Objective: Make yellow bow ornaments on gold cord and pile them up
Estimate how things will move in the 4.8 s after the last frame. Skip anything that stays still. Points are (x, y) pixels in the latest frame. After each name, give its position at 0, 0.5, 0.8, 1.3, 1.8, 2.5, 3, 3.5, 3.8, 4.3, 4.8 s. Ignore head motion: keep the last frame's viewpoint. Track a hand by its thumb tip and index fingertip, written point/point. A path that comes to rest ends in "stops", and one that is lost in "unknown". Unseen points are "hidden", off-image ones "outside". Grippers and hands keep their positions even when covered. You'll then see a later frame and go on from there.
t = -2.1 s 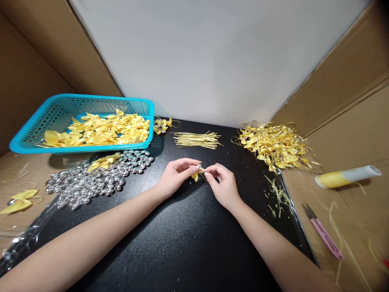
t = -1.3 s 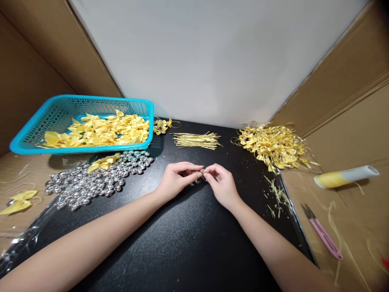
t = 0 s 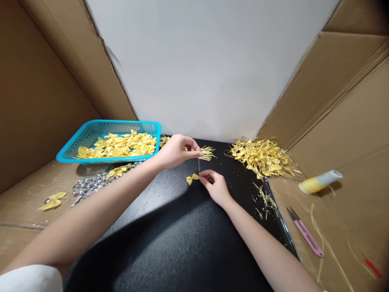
yellow ribbon bow with silver bell: (193, 178) (192, 177) (194, 174) (207, 180) (201, 181) (183, 178) (188, 175) (191, 172) (194, 171) (192, 170) (195, 175)
needle with yellow thread: (199, 163) (195, 161) (193, 159) (204, 154) (195, 155) (196, 174) (199, 179) (203, 174) (201, 175) (195, 174) (195, 185)
left hand: (204, 155)/(200, 156) (202, 144)/(196, 146) (202, 144)/(197, 145) (209, 138)/(203, 140) (195, 132)/(190, 134) (209, 166)/(204, 166) (185, 177)/(187, 171) (190, 173)/(188, 173) (192, 172)/(190, 174) (192, 173)/(189, 174) (195, 178)/(191, 178)
right hand: (200, 177)/(198, 176) (204, 173)/(203, 171) (204, 172)/(203, 168) (198, 178)/(194, 178) (195, 183)/(192, 179) (199, 168)/(196, 166) (207, 163)/(203, 159) (210, 161)/(212, 168) (207, 166)/(207, 170) (200, 171)/(201, 174) (199, 181)/(202, 190)

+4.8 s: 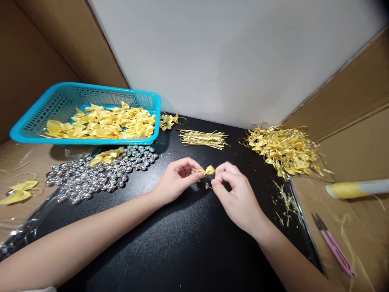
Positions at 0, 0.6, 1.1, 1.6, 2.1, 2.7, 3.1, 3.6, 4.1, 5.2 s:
yellow ribbon bow with silver bell: (207, 171) (208, 175) (208, 175) (209, 176) (208, 176) (208, 182) (208, 182) (207, 182) (208, 181) (204, 177)
left hand: (207, 175)/(201, 173) (207, 178)/(201, 178) (206, 178)/(200, 178) (205, 179)/(201, 180) (200, 180)/(201, 183) (202, 185)/(202, 189) (201, 184)/(201, 188) (201, 184)/(201, 188) (201, 184)/(201, 189) (202, 180)/(205, 186)
right hand: (214, 180)/(218, 193) (214, 182)/(221, 194) (214, 182)/(221, 193) (214, 183)/(221, 194) (214, 186)/(214, 199) (212, 192)/(208, 202) (212, 193)/(209, 205) (212, 193)/(209, 205) (212, 192)/(209, 204) (207, 174)/(205, 178)

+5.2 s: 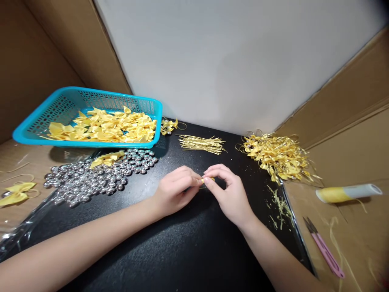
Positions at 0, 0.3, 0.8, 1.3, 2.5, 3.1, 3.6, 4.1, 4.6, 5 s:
yellow ribbon bow with silver bell: (202, 180) (204, 181) (214, 191) (213, 193) (208, 193) (209, 195) (209, 200) (209, 200) (205, 198) hidden
needle with yellow thread: (204, 187) (208, 178) (252, 184) (254, 181) (234, 175) (233, 176) (235, 176) (236, 177) (228, 181) (217, 184)
left hand: (201, 183)/(204, 189) (203, 185)/(204, 193) (209, 193)/(212, 194) (214, 194)/(211, 195) (208, 187)/(212, 189) (210, 191)/(209, 191) (214, 197)/(207, 196) (216, 199)/(207, 198) (208, 201)/(202, 203) (212, 222)/(204, 220)
right hand: (205, 177)/(203, 181) (207, 173)/(206, 178) (263, 147)/(263, 147) (268, 141)/(277, 142) (248, 148)/(253, 150) (247, 156)/(249, 150) (252, 150)/(254, 148) (253, 150)/(256, 147) (244, 155)/(243, 152) (222, 150)/(221, 151)

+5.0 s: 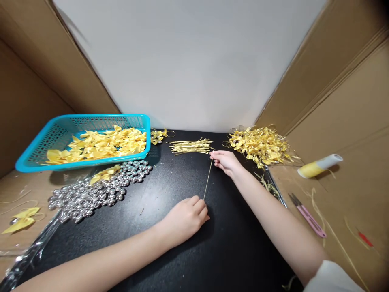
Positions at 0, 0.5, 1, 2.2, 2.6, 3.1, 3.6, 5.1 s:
needle with yellow thread: (208, 179) (204, 185) (203, 182) (202, 190) (202, 186) stops
gold cord piece: hidden hidden hidden hidden (186, 149) (193, 147) (200, 152) (202, 163)
left hand: (209, 214)/(202, 214) (205, 220)/(205, 223) (211, 218)/(208, 221) (204, 253)/(216, 228) (178, 158)/(176, 159) (178, 143)/(176, 147) (184, 146)/(181, 151) (189, 160)/(183, 168)
right hand: (210, 149)/(209, 150) (201, 161)/(200, 161) (201, 162)/(201, 162) (207, 169)/(200, 165) (204, 168)/(201, 167) (210, 154)/(208, 150) (215, 155)/(213, 158) (216, 167)/(213, 172)

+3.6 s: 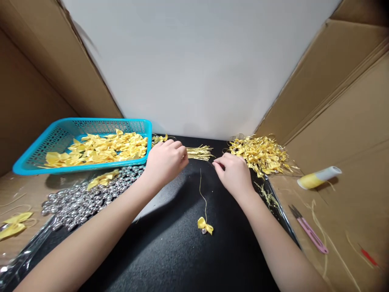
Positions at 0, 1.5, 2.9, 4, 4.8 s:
gold cord piece: (201, 159) (202, 170) (197, 167) (205, 172) (204, 173)
left hand: (185, 153)/(182, 158) (189, 167)/(183, 175) (198, 161)/(194, 165) (201, 166)/(196, 167) (201, 167)/(195, 168)
right hand: (215, 163)/(213, 166) (216, 175)/(213, 180) (198, 173)/(203, 175) (208, 166)/(212, 169) (207, 167)/(211, 170)

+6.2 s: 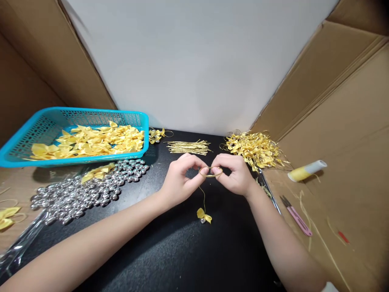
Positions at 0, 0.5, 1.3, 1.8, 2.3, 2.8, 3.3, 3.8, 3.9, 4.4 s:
yellow ribbon bow with silver bell: (204, 217) (204, 217) (209, 213) (209, 203) (208, 202) (208, 204) (207, 198) (204, 203) (205, 202) (204, 199)
gold cord piece: (210, 174) (216, 179) (214, 221) (213, 214) (210, 211) (210, 215) (206, 205) (207, 201) (207, 199) (207, 197)
left hand: (207, 169)/(206, 174) (204, 192)/(201, 191) (204, 216)/(202, 220) (208, 206)/(206, 209) (212, 209)/(205, 214) (210, 209)/(205, 217) (207, 202)/(198, 213) stops
right hand: (213, 170)/(213, 179) (216, 179)/(221, 191) (214, 213)/(218, 225) (213, 206)/(213, 215) (211, 206)/(212, 215) (213, 208)/(212, 218) (211, 206)/(208, 207) (210, 200)/(207, 204) stops

